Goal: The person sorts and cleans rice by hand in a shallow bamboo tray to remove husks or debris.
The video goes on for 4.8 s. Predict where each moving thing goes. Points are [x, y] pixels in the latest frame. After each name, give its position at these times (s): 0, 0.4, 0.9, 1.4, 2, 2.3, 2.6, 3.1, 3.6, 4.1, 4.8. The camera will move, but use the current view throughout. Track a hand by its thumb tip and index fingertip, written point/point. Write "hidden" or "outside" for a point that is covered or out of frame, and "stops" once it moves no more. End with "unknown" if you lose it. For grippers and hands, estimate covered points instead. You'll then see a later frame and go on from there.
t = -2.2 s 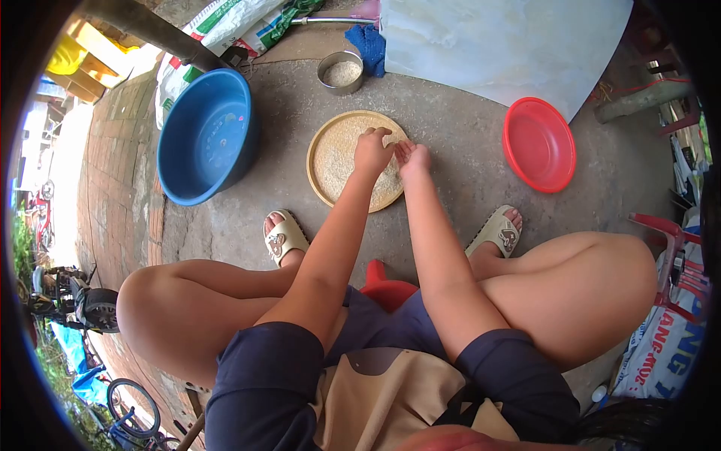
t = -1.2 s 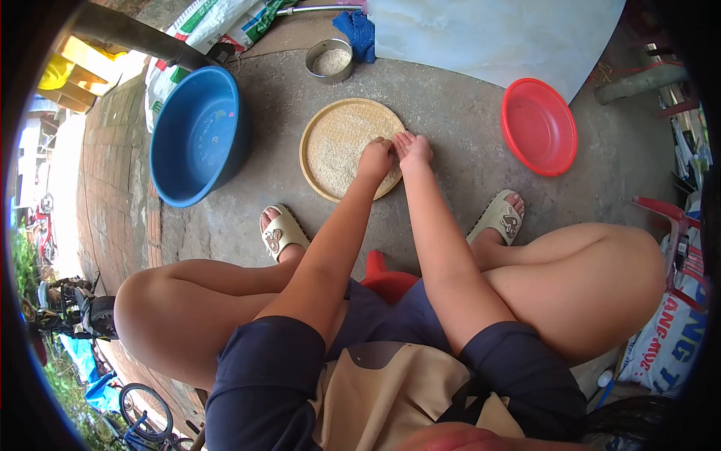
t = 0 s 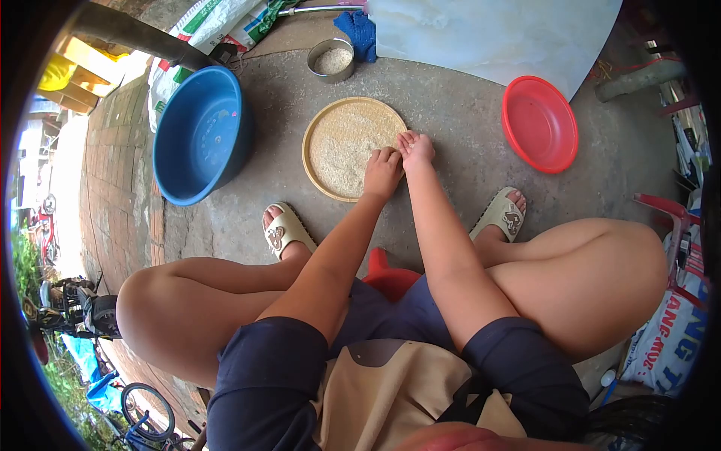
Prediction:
left hand: [401, 163]/[400, 156] [382, 139]/[381, 136] [420, 159]/[422, 153] [385, 154]/[375, 132] [348, 135]/[351, 112] [347, 114]/[344, 100] [364, 124]/[361, 108] [364, 165]/[363, 160] [380, 139]/[380, 128] [381, 166]/[380, 159] [365, 127]/[357, 113]
right hand: [422, 136]/[409, 131] [420, 137]/[407, 133] [418, 141]/[411, 141] [420, 144]/[417, 149] [413, 136]/[397, 139] [380, 119]/[365, 118] [377, 122]/[364, 119] [388, 123]/[382, 131] [382, 122]/[374, 124] [400, 115]/[398, 127] [378, 127]/[376, 139]

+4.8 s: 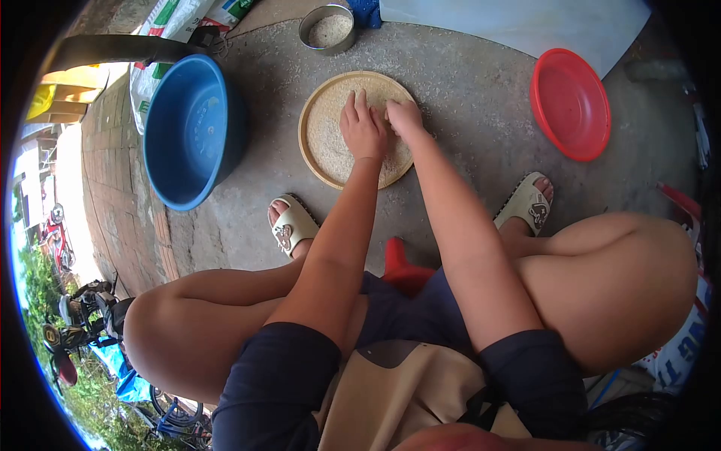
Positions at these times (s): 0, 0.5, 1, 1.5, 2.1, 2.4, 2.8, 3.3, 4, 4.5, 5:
left hand: [374, 109]/[363, 91] [363, 112]/[347, 95] unknown
right hand: [390, 104]/[387, 117] [374, 86]/[370, 94] outside/[351, 20] [384, 118]/[386, 93] [381, 139]/[378, 132] [349, 133]/[349, 127] [338, 145]/[336, 118] [375, 131]/[374, 104] [367, 137]/[362, 121] [369, 119]/[365, 112] [361, 170]/[355, 158]

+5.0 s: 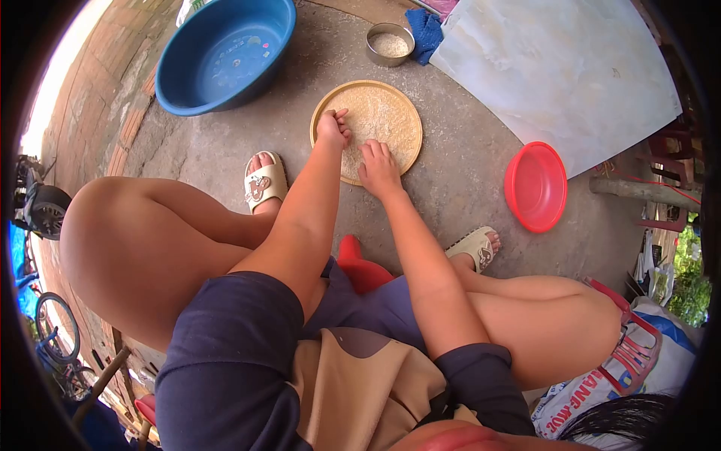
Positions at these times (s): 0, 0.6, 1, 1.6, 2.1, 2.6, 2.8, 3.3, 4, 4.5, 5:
left hand: [332, 111]/[345, 110] [377, 116]/[390, 123] [355, 99]/[367, 104] [379, 115]/[390, 121] [353, 105]/[365, 107] [358, 109]/[368, 110] [362, 115]/[373, 116] [355, 108]/[369, 107] [370, 109]/[382, 109] [368, 114]/[378, 113] [373, 108]/[385, 109]
right hand: [361, 160]/[362, 148] [381, 129]/[383, 127] [366, 147]/[367, 142] [387, 128]/[388, 123] [371, 173]/[385, 157] [375, 168]/[379, 161] [382, 155]/[384, 153] [377, 161]/[383, 152] [386, 132]/[397, 120] [389, 136]/[389, 134] [414, 133]/[405, 133]

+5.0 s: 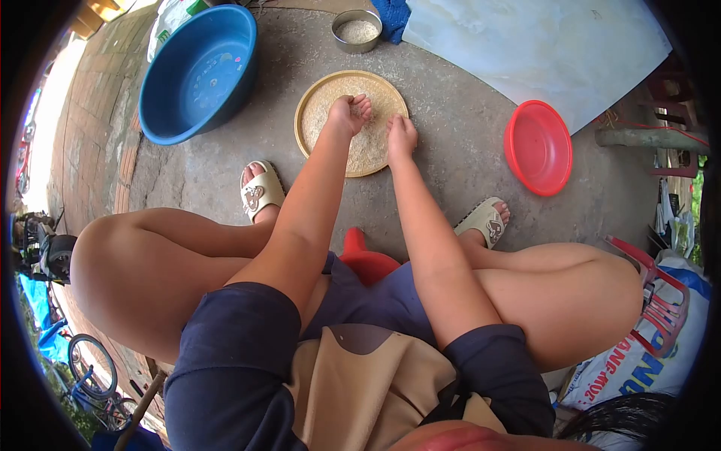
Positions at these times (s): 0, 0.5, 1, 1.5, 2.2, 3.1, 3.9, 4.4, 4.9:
left hand: [351, 98]/[364, 96] [408, 128]/[399, 130] [372, 89]/[362, 83] [383, 130]/[383, 116] [375, 105]/[376, 116] [409, 69]/[395, 90] [404, 114]/[401, 101] [393, 99]/[374, 79] [397, 118]/[398, 98]
right hand: [398, 114]/[389, 116] [403, 119]/[395, 115] [410, 120]/[403, 121] [399, 118]/[402, 133] [398, 120]/[398, 132] [400, 121]/[389, 125] [404, 119]/[394, 118] [407, 123]/[397, 125] [404, 122]/[400, 129]

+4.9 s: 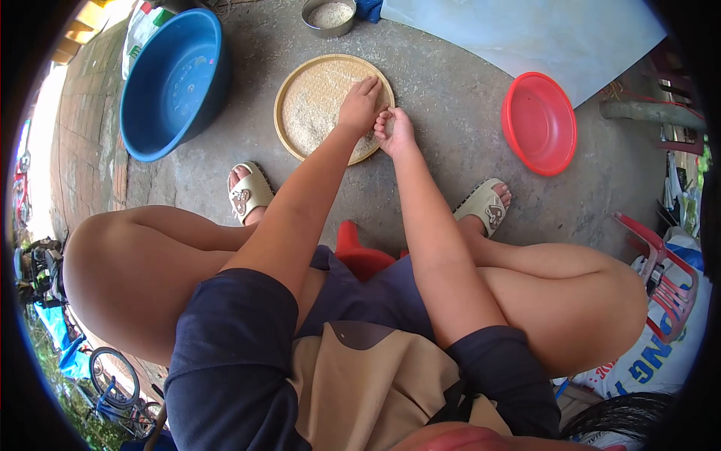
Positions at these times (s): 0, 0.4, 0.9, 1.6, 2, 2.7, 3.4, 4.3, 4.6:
left hand: [380, 103]/[379, 81] [369, 127]/[374, 119] [372, 90]/[374, 88] [384, 117]/[386, 99] [376, 138]/[383, 129] [386, 141]/[382, 139] [390, 111]/[392, 102] [376, 151]/[376, 149] [378, 143]/[377, 139]
right hand: [389, 106]/[385, 114] [389, 108]/[382, 114] [391, 106]/[372, 104] [427, 95]/[433, 105] [417, 116]/[424, 122] [409, 111]/[413, 115] [400, 101]/[389, 99] [410, 107]/[404, 113] [410, 108]/[403, 113]

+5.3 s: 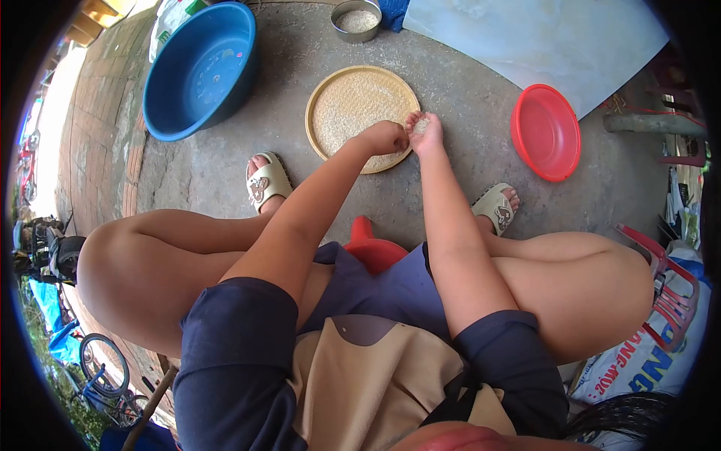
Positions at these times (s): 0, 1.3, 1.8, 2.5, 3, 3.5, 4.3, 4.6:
round shallow bamboo tray: [363, 120] [363, 120] [363, 120] [363, 120] [363, 120] [360, 116] [365, 119] [394, 115]
left hand: [399, 152]/[402, 149] [385, 140]/[396, 137] [393, 155]/[396, 153] [387, 96]/[390, 79] [367, 101]/[360, 81] [367, 103]/[360, 83] [309, 109]/[304, 113] [336, 98]/[330, 107]
right hand: [429, 112]/[418, 113] [419, 111]/[412, 116] [420, 112]/[412, 116] [405, 95]/[397, 92] [390, 47]/[375, 46] [392, 79]/[414, 76] [419, 117]/[425, 117] [448, 121]/[452, 121]

